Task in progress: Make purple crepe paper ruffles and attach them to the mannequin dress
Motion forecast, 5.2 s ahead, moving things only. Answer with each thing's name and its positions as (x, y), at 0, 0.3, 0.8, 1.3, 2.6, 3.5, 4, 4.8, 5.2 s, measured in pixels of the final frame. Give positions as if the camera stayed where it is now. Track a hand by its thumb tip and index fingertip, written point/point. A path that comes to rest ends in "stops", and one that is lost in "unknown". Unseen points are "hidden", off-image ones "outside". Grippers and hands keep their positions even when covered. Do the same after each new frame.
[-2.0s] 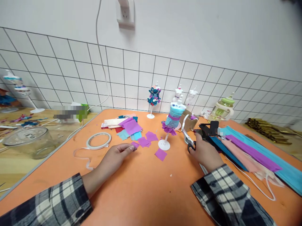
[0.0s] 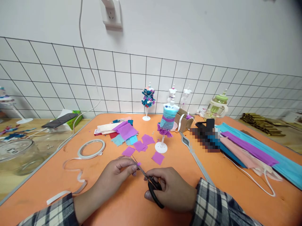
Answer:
black-handled scissors: (149, 180) (150, 179) (174, 157) (175, 161) (172, 162) (168, 156) stops
pleated purple crepe paper piece: (138, 165) (137, 166) hidden hidden hidden hidden (139, 172) (140, 175) hidden
left hand: (138, 166)/(134, 177) (137, 167)/(136, 176) (142, 183)/(145, 190) (144, 184)/(138, 198) (140, 197)/(138, 205) (138, 170)/(136, 179) (139, 170)/(140, 177) (139, 173)/(139, 182) (142, 179)/(142, 188)
right hand: (146, 199)/(149, 191) (145, 198)/(147, 192) (177, 169)/(175, 148) (178, 174)/(175, 149) (178, 168)/(179, 159) (175, 148)/(172, 149) (175, 141)/(174, 140) (175, 138)/(172, 134) (172, 139)/(168, 140)

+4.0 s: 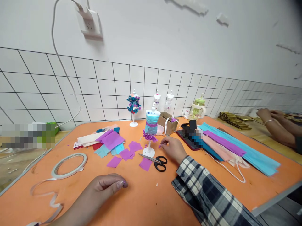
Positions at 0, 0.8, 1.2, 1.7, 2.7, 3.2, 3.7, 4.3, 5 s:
tiny purple paper scrap: hidden hidden hidden hidden (133, 188) (132, 190) (132, 192) (129, 195) (160, 147)
left hand: (125, 182)/(126, 189) (125, 185)/(125, 194) (128, 191)/(128, 200) (129, 193)/(129, 203) (128, 197)/(130, 203) (127, 200)/(132, 206) (124, 198)/(129, 203) (125, 200)/(130, 207) (129, 208)/(126, 223)
right hand: (163, 145)/(161, 145) (162, 143)/(159, 139) (159, 144)/(156, 145) (155, 151)/(154, 150) (135, 187)/(134, 189) (132, 190)/(132, 191) (132, 191)/(130, 192) (126, 199)/(127, 197) (161, 147)/(161, 148)

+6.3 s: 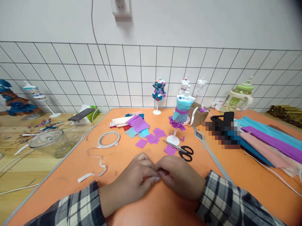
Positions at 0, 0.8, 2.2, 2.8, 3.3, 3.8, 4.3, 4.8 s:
pleated purple crepe paper piece: hidden (154, 161) (156, 164) (152, 159) (157, 167) (158, 167) (156, 164) (155, 166)
left hand: (158, 177)/(159, 185) (153, 159)/(152, 170) (155, 165)/(157, 173) (152, 159)/(152, 167) (153, 168)/(159, 175) (152, 167)/(157, 172) (153, 164)/(157, 171) (151, 167)/(155, 173)
right hand: (160, 172)/(156, 176) (168, 157)/(159, 156) (161, 163)/(155, 165) (164, 160)/(159, 157) (156, 172)/(159, 155) (155, 173)/(156, 161) (155, 170)/(164, 162) (152, 174)/(162, 163)

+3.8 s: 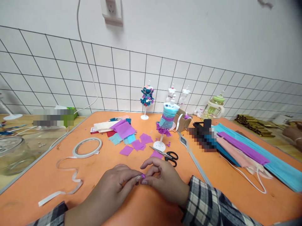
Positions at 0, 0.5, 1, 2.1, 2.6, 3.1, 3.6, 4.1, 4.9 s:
pleated purple crepe paper piece: (143, 176) (142, 174) (140, 175) (140, 183) (138, 172) (140, 175) (142, 190) (139, 195) (137, 185)
left hand: (136, 177)/(142, 182) (138, 173)/(142, 181) (136, 177)/(140, 184) (135, 181)/(139, 188) (133, 171)/(137, 179) (134, 174)/(137, 181) (139, 189)/(135, 204) (136, 193)/(136, 204) (137, 186)/(135, 198)
right hand: (140, 183)/(141, 170) (139, 180)/(150, 170) (136, 186)/(147, 172) (137, 191)/(147, 181) (140, 182)/(136, 184) (138, 184)/(134, 186) (140, 191)/(141, 192) (140, 194)/(140, 194) (143, 185)/(146, 192)

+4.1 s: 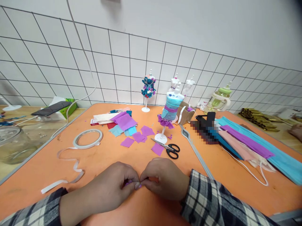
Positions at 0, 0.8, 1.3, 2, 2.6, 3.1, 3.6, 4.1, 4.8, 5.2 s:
pleated purple crepe paper piece: (140, 185) (138, 175) (139, 164) (136, 173) (141, 157) (138, 158) (143, 163) (147, 161) (131, 147) (132, 150)
left hand: (137, 183)/(137, 193) (138, 176)/(136, 187) (141, 164)/(139, 173) (140, 167)/(140, 180) (141, 166)/(145, 162) (141, 163)/(141, 166) (142, 169)/(140, 174) (143, 171)/(146, 164) (132, 152)/(132, 147) (133, 154)/(132, 148)
right hand: (141, 183)/(141, 184) (144, 175)/(146, 182) (145, 165)/(141, 162) (143, 170)/(142, 170) (150, 159)/(148, 160) (147, 163)/(149, 162) (147, 162)/(146, 160) (142, 166)/(146, 164) (175, 150)/(170, 138) (172, 150)/(168, 145)

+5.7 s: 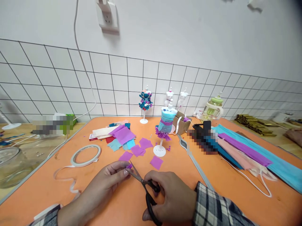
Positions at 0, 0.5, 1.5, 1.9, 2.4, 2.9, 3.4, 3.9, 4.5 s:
black-handled scissors: (145, 184) (146, 184) (149, 183) (150, 179) (155, 176) stops
pleated purple crepe paper piece: (129, 167) (132, 170) (132, 169) (133, 168) (138, 176) (144, 201) (144, 198) (143, 177) (144, 178)
left hand: (131, 170)/(131, 166) (134, 173)/(135, 171) (133, 172)/(135, 171) (133, 172)/(136, 169) (138, 179)/(131, 171) (143, 203)/(131, 196) (145, 201)/(137, 195) (146, 183)/(147, 185) (144, 184)/(143, 186)
right hand: (144, 225)/(147, 191) (144, 214)/(145, 189) (147, 205)/(148, 191) (149, 198)/(148, 179) (161, 188)/(159, 173) (144, 200)/(145, 196) (144, 201)/(147, 201) (144, 177)/(146, 179) (146, 175)/(148, 178)

